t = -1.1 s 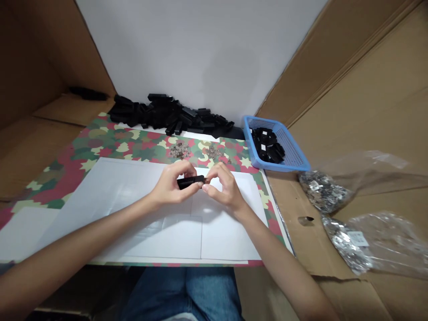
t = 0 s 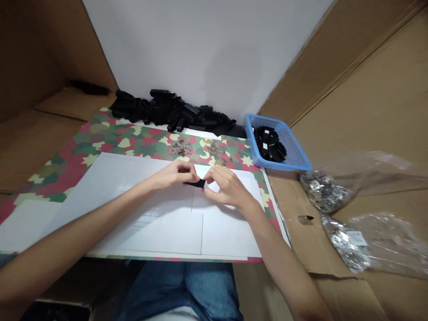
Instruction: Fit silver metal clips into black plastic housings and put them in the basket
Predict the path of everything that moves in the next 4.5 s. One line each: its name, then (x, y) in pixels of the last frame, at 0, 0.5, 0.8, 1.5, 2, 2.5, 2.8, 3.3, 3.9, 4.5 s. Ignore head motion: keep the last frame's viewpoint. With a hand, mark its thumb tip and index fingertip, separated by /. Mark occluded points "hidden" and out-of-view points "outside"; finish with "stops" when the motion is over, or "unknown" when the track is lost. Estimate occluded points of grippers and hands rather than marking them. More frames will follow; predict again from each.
black plastic housing: (195, 184) (194, 185) (196, 180) (195, 176) (201, 169) stops
left hand: (198, 178)/(191, 184) (197, 180)/(191, 187) (201, 171)/(195, 178) (180, 150)/(175, 151) (188, 160)/(181, 158) (185, 155)/(187, 157) (188, 154)/(185, 159) (188, 151)/(179, 161) (190, 157)/(190, 157) (197, 162)/(191, 161)
right hand: (207, 186)/(206, 186) (208, 189)/(210, 191) (200, 185)/(201, 174) (202, 180)/(204, 172) (207, 175)/(208, 168) (207, 175)/(209, 169) (208, 174)/(210, 167) (208, 175)/(209, 169) (210, 175)/(207, 169) (211, 175)/(207, 170)

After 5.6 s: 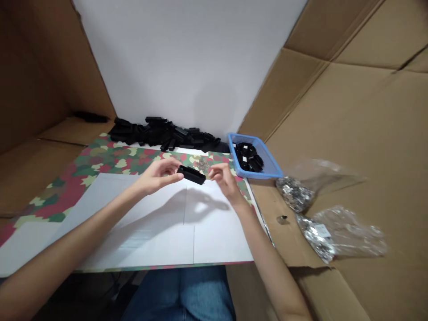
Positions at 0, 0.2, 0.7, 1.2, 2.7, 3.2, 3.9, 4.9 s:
black plastic housing: (192, 175) (182, 197) (196, 274) (189, 319) (158, 284) (148, 303) outside outside
silver metal cone tool: (282, 218) (282, 218) (277, 216) (194, 270) (175, 294) (177, 295) (179, 298) (211, 320)
left hand: (184, 175)/(182, 169) (168, 204)/(171, 190) (181, 273)/(184, 262) (182, 317)/(190, 299) (158, 267)/(163, 265) (153, 283)/(159, 286) (154, 316)/(164, 314) outside/(159, 317)
right hand: (213, 174)/(211, 170) (306, 189)/(298, 187) (269, 215)/(269, 216) (194, 265)/(194, 271) (189, 289)/(187, 292) (176, 302)/(177, 281) (188, 290)/(184, 300) (198, 313)/(191, 316)

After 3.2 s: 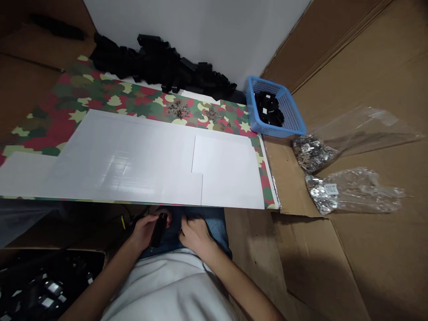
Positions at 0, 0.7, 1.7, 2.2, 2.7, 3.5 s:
black plastic housing: (158, 230) (164, 251) (176, 256) (192, 239) (195, 224) (184, 214)
silver metal cone tool: (183, 227) (186, 229) (216, 246) (223, 242) (232, 229) (227, 213)
left hand: (162, 217)/(168, 220) (165, 239)/(174, 238) (158, 251)/(170, 240) (179, 243)/(181, 230) (179, 230)/(184, 214) (166, 217)/(170, 203)
right hand: (182, 231)/(182, 218) (194, 224)/(190, 230) (206, 240)/(198, 241) (212, 237)/(205, 232) (219, 224)/(217, 205) (213, 208)/(210, 199)

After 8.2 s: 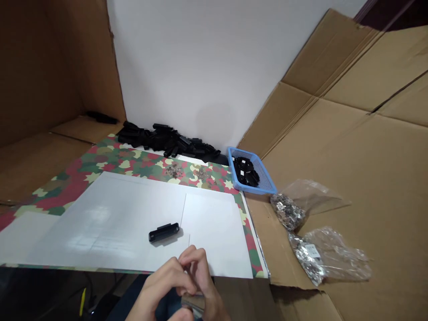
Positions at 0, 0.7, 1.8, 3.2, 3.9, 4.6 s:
silver metal cone tool: (194, 304) (192, 303) (217, 285) outside (185, 310) (202, 302)
left hand: (193, 312)/(194, 297) outside/(204, 295) (153, 242)/(152, 227) outside (181, 315)/(187, 300) (153, 241)/(154, 234)
right hand: (178, 301)/(180, 266) (179, 308)/(181, 269) (209, 275)/(212, 264) outside (179, 308)/(184, 311) (193, 291)/(190, 292)

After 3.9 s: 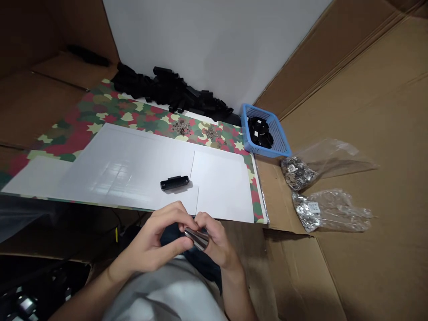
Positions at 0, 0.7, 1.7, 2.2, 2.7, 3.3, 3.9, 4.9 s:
black plastic housing: (175, 183) (175, 183) (178, 229) (177, 228) (184, 238) (187, 241) stops
silver metal cone tool: (197, 238) (210, 234) (190, 240) (191, 237) (199, 247) (204, 252) (204, 250) (202, 247)
left hand: (194, 241)/(199, 232) (164, 189)/(164, 183) (178, 242)/(187, 226) (180, 239)/(187, 225) (189, 252)/(194, 234) (197, 258)/(201, 239) (190, 250)/(196, 233) (194, 254)/(198, 236)
right hand: (191, 237)/(195, 239) (203, 227)/(200, 227) (182, 229)/(185, 213) (179, 232)/(183, 230) (186, 243)/(185, 242) (187, 249)/(188, 247) (190, 248)/(191, 245) (190, 242)/(193, 243)

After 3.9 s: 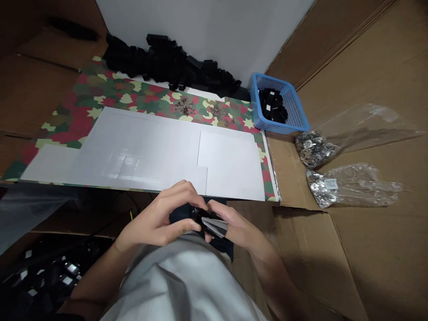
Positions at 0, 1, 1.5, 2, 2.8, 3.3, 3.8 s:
black plastic housing: (198, 215) (201, 217) (185, 169) (186, 164) stops
silver metal cone tool: (216, 226) (214, 224) (254, 201) (215, 220) (221, 217) (218, 214) (218, 219)
left hand: (203, 227)/(208, 211) (207, 231)/(210, 214) (177, 176)/(174, 167) (215, 225)/(220, 219) (213, 227)/(214, 199) (211, 215)/(215, 211) (211, 223)/(215, 215)
right hand: (203, 225)/(203, 223) (202, 220)/(205, 221) (248, 195)/(242, 189) (214, 223)/(209, 201) (226, 217)/(218, 214) (230, 211)/(218, 209) (208, 219)/(209, 207)

